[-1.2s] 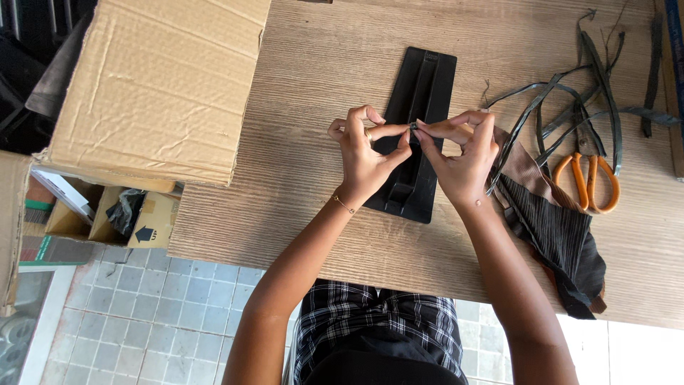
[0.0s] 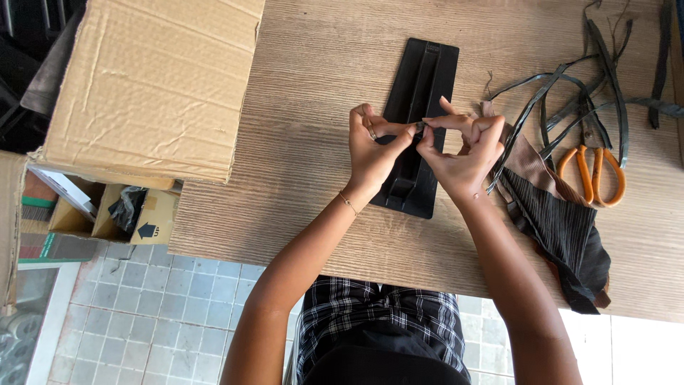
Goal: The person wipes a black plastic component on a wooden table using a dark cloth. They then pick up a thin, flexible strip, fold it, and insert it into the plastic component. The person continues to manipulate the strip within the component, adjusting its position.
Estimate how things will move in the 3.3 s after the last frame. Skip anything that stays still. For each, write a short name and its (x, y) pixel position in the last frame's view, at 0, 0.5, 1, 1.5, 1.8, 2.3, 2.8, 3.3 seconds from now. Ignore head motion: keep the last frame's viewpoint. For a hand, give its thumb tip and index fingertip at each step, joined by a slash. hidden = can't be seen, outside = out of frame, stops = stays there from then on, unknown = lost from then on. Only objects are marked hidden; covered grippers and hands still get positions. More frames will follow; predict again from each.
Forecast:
small thin dark strip: (420, 126) (421, 122) (422, 124) (432, 129) (435, 133) (428, 138) (433, 140) (427, 142)
left hand: (413, 130)/(378, 112) (417, 125)/(383, 104) (419, 123)/(386, 105) (430, 136)/(427, 126) (435, 140)/(424, 140) (426, 139)/(418, 142) (431, 140)/(423, 143) (425, 201)/(429, 136)
right hand: (427, 124)/(465, 142) (423, 125)/(472, 122) (425, 120)/(478, 111) (436, 117)/(477, 113) (440, 119)/(486, 116) (431, 123)/(476, 124) (420, 150)/(425, 130) (420, 157)/(428, 149)

